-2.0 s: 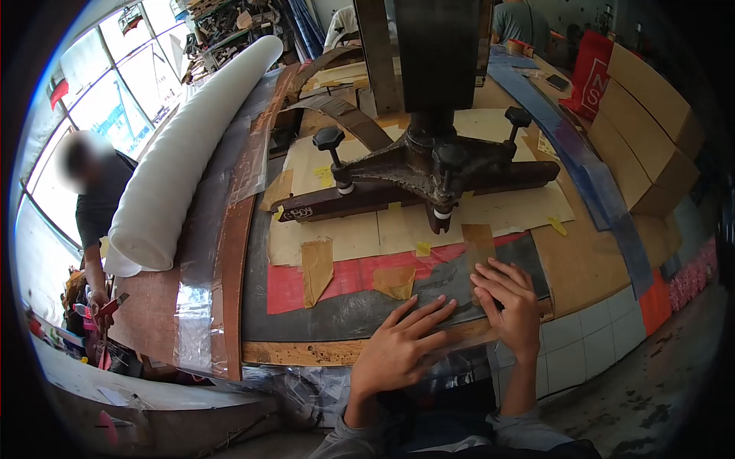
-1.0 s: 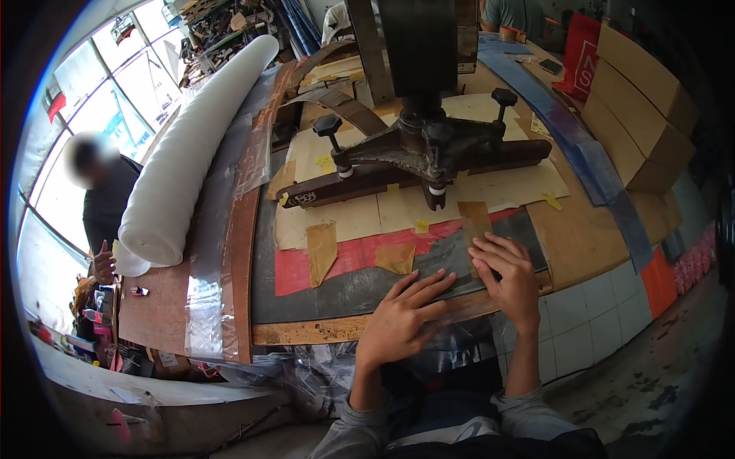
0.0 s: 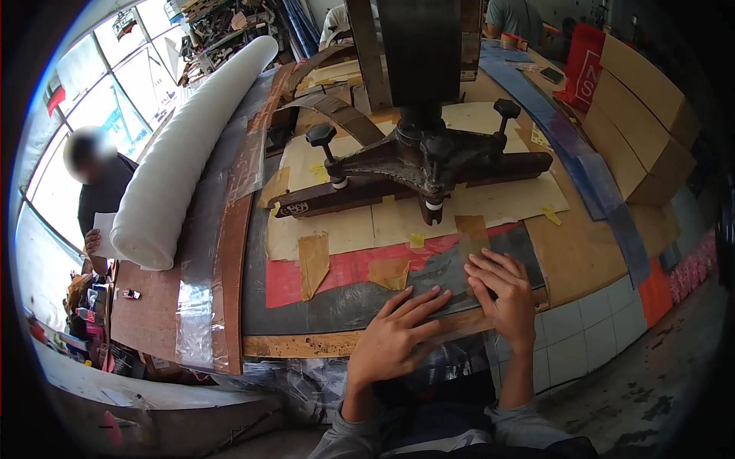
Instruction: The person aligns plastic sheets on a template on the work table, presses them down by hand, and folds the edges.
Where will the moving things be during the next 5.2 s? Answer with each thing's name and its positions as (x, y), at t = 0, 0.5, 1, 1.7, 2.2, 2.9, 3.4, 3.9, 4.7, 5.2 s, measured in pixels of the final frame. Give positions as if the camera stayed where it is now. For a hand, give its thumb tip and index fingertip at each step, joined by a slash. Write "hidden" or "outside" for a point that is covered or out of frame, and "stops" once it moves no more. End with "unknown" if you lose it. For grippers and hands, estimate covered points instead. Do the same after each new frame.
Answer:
clear plastic sheet: (450, 314) (450, 314) (451, 315) (452, 337) (447, 343) (455, 337) (455, 320) stops
left hand: (440, 342)/(449, 324) (437, 345)/(451, 323) (439, 343)/(447, 323) (409, 374)/(433, 359) (412, 385)/(435, 375) (431, 368)/(449, 352) (432, 344)/(445, 323) stops

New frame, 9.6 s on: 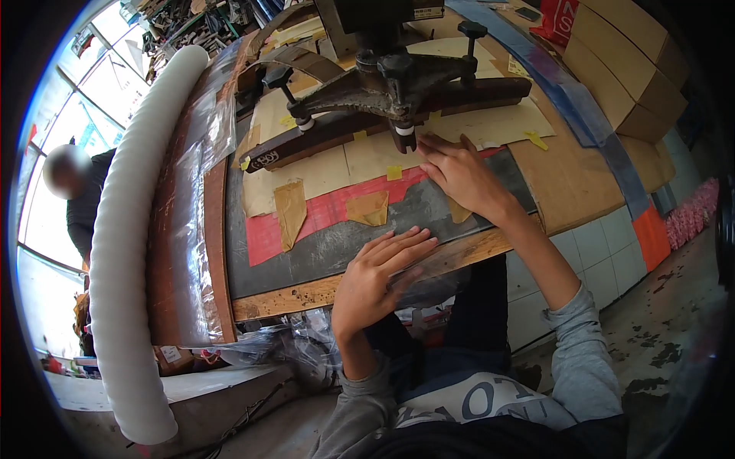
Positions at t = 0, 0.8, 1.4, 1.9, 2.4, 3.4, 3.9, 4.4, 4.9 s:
clear plastic sheet: (441, 249) (441, 249) (443, 250) (443, 249) (439, 251) (439, 250) (439, 251) (427, 250) (421, 256)
right hand: (424, 167)/(422, 145) (424, 168)/(421, 147) (424, 168)/(420, 144) (427, 170)/(425, 155) (438, 168)/(445, 164) (436, 171)/(447, 173) (436, 173)/(444, 171) (438, 165)/(446, 167) (448, 147)/(452, 148)

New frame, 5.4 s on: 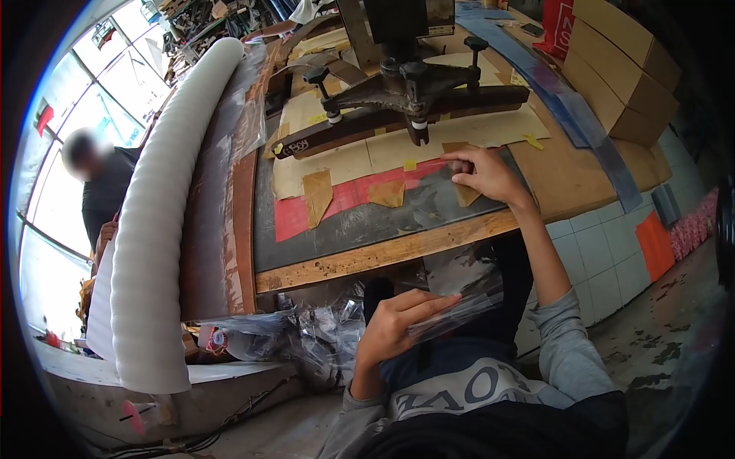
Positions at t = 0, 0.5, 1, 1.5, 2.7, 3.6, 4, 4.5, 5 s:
clear plastic sheet: (454, 287) (430, 265) (293, 302) (272, 288) (354, 316) (585, 216) (522, 214) (500, 238) (487, 253)
left hand: (440, 321)/(456, 293) (375, 310)/(389, 291) (234, 285)/(230, 263) (232, 255)/(227, 225) (196, 333)/(186, 318) (504, 299)/(516, 277) (423, 315)/(443, 302) unknown
right hand: (451, 176)/(446, 157) (446, 157)/(424, 165) (430, 318)/(409, 280) (382, 320)/(367, 275) (503, 285)/(509, 275) (592, 70)/(601, 82) (543, 48)/(562, 60) unknown

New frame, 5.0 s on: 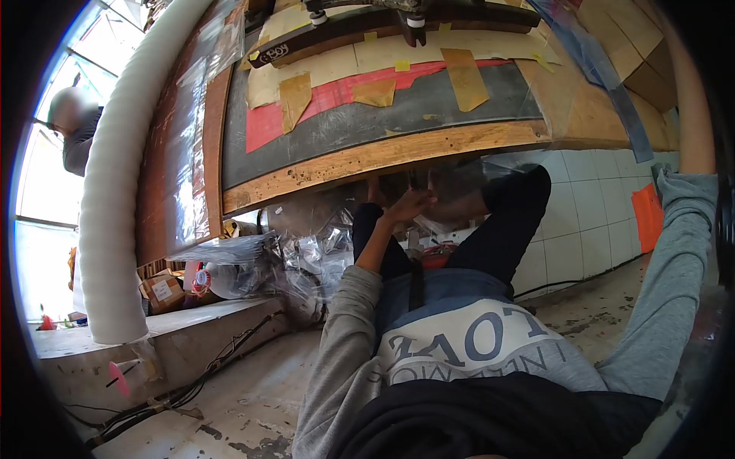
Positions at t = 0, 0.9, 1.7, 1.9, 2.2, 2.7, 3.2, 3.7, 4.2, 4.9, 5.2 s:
clear plastic sheet: (488, 172) (441, 110) (454, 81) (453, 77) (444, 101) (441, 105) (443, 104) (441, 103) (444, 102) (441, 98) (438, 79)
left hand: (434, 205)/(432, 202) (403, 137)/(402, 104) (426, 92)/(417, 55) (421, 95)/(413, 56) (416, 95)/(414, 69) (416, 100)/(420, 72) (423, 100)/(424, 62) (415, 104)/(420, 62) (418, 100)/(429, 63) (424, 122)/(404, 94) (436, 144)/(401, 103)

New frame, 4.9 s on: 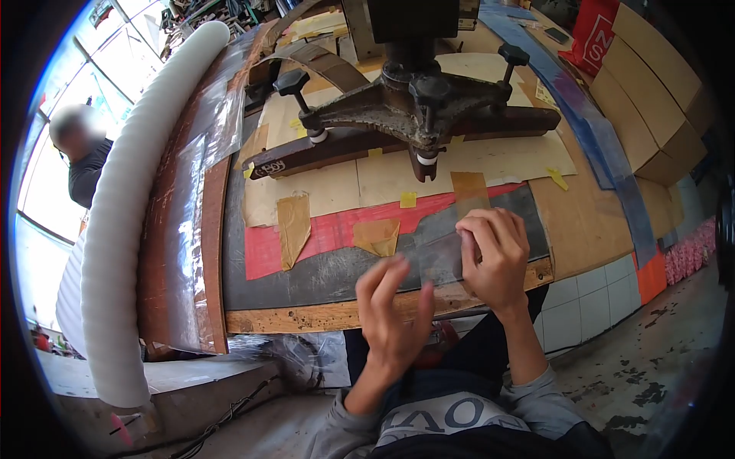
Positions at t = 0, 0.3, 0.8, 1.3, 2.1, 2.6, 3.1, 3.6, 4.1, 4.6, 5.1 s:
clear plastic sheet: (446, 262) (444, 251) (440, 311) (442, 312) (450, 361) (458, 321) (440, 289) (450, 285) (444, 271) (441, 265) (434, 270)
left hand: (425, 288)/(407, 269) (435, 306)/(403, 271) (423, 293)/(416, 252) (425, 300)/(431, 281) (434, 317)/(454, 292) (439, 336)/(475, 312) (431, 327)/(462, 300) (426, 322)/(444, 296) (412, 270)/(422, 256) (405, 258)/(421, 243) (401, 260)/(415, 244)
right hand: (467, 235)/(464, 226) (456, 222)/(454, 215) (462, 353)/(462, 344) (463, 349)/(461, 339) (479, 412)/(477, 410) (510, 281)/(488, 268) (465, 230)/(453, 221) (459, 195)/(451, 185) (447, 177)/(440, 169) (434, 173)/(433, 167) (432, 175)/(427, 162)

